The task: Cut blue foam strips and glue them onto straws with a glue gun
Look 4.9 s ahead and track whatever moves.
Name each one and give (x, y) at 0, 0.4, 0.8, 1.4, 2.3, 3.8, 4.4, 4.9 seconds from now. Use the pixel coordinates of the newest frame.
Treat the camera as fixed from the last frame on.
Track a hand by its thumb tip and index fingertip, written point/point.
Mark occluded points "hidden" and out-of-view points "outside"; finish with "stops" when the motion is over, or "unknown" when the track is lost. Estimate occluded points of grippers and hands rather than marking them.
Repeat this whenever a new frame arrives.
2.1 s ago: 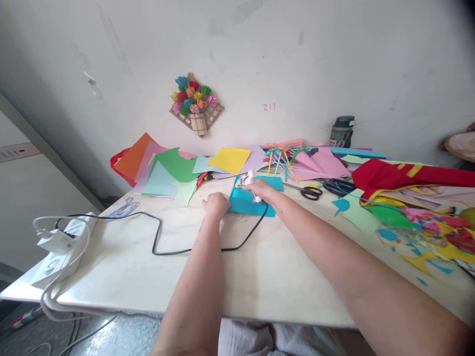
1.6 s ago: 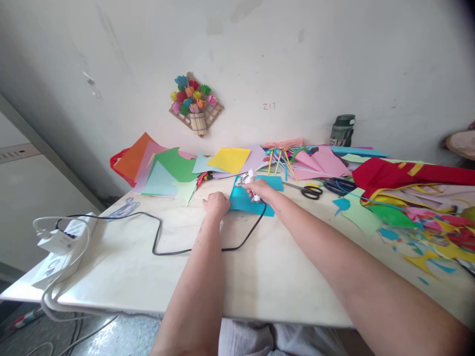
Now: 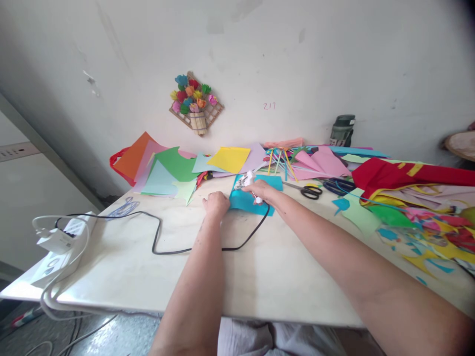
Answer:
left hand: (225, 200)/(225, 201) (225, 200)/(225, 201) (224, 204)/(222, 203) (223, 208)/(221, 207) (223, 211)/(223, 210) (223, 213)/(223, 212) (224, 217)/(223, 212) (225, 217)/(224, 212)
right hand: (242, 189)/(248, 191) (241, 187)/(246, 190) (242, 189)/(248, 193) (243, 193)/(249, 196) (242, 197)/(248, 200) (243, 198)/(250, 202) (239, 194)/(248, 203) (237, 198)/(250, 205)

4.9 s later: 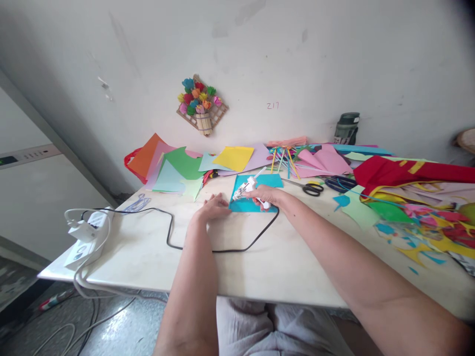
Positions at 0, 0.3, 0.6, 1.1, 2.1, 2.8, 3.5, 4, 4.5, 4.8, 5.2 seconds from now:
white hot glue gun: (248, 187) (247, 188) (246, 189) (247, 190) (248, 185) (253, 175) (205, 191) (200, 196) (194, 200) stops
blue foam sheet: (252, 199) (252, 199) (252, 199) (252, 199) (252, 199) (252, 199) (252, 199) (252, 199) (256, 184) (264, 188) hidden
left hand: (230, 213)/(228, 208) (231, 213)/(228, 208) (232, 212)/(228, 207) (227, 210)/(228, 206) (219, 203)/(221, 198) unknown
right hand: (241, 195)/(253, 201) (242, 196)/(254, 201) (242, 197)/(255, 203) (243, 198)/(255, 205) (246, 189)/(253, 198) (248, 175)/(248, 185) (210, 203)/(210, 194) (194, 200)/(193, 200) (239, 200)/(244, 190) (245, 199)/(249, 187) unknown

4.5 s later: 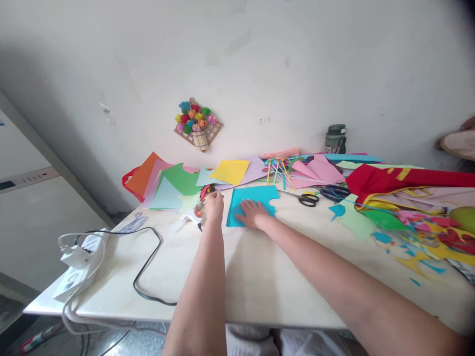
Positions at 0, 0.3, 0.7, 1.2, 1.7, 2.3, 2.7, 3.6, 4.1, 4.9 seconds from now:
left hand: (219, 193)/(222, 194) (225, 209)/(226, 202) (230, 208)/(227, 204) (233, 206)/(228, 203) (234, 206)/(228, 203) (235, 207)/(225, 200) (236, 208)/(225, 200) (236, 208)/(223, 201) (235, 208)/(222, 201) (236, 209)/(229, 197)

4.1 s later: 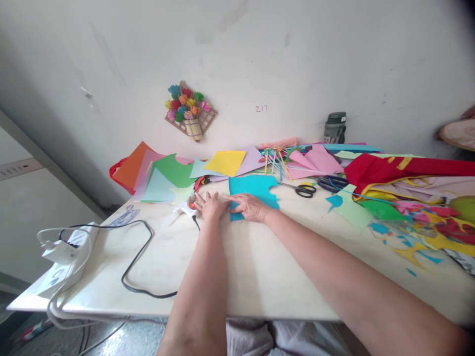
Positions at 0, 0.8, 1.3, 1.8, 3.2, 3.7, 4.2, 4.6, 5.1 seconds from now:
left hand: (230, 200)/(217, 193) (231, 201)/(223, 189) (224, 199)/(225, 191) (229, 198)/(228, 193) (229, 199)/(229, 196) (231, 195)/(231, 190) (230, 192)/(230, 187) (230, 186)/(230, 184) (229, 184)/(227, 178)
right hand: (240, 210)/(229, 215) (243, 206)/(231, 209) (241, 206)/(241, 202) (238, 207)/(237, 199) (238, 207)/(229, 208) stops

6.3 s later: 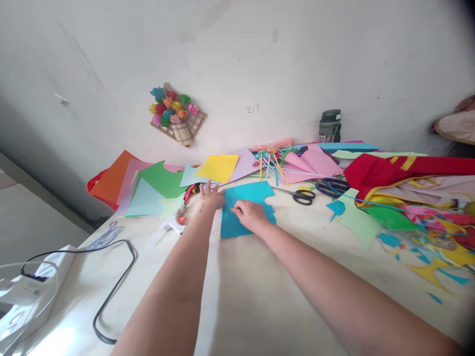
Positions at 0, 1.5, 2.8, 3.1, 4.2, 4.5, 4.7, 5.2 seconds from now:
blue foam sheet: (247, 204) (247, 205) (247, 211) (246, 213) stops
left hand: (222, 197)/(224, 191) (224, 213)/(225, 209) (228, 219)/(227, 214) (229, 219)/(229, 217) (228, 220)/(227, 219) (228, 220)/(227, 219) (228, 219)/(227, 219) (228, 225)/(226, 220)
right hand: (233, 209)/(236, 211) (236, 211)/(233, 205) (230, 209)/(223, 209) (232, 202)/(221, 196) unknown

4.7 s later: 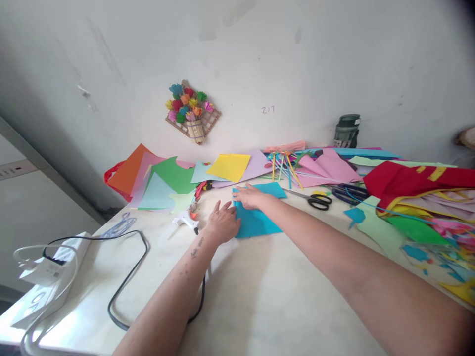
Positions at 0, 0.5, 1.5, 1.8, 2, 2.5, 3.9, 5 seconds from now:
blue foam sheet: (257, 214) (258, 215) (257, 209) (257, 209) (258, 208) (256, 209) (251, 194) (229, 192)
black-handled scissors: (313, 199) (313, 199) (313, 199) (313, 199) (313, 199) (313, 199) (310, 195) (288, 196)
left hand: (241, 218)/(239, 218) (242, 224)/(239, 219) (245, 231)/(240, 218) (247, 241)/(241, 224) (249, 244)/(241, 229) (232, 208)/(228, 208) (235, 199)/(234, 200) (220, 195)/(221, 192)
right hand: (246, 204)/(234, 204) (246, 210)/(233, 210) (244, 212)/(232, 210) (243, 211)/(232, 210) (242, 211)/(232, 209) (243, 208)/(233, 203) (305, 179)/(302, 178) (285, 201)/(281, 195)

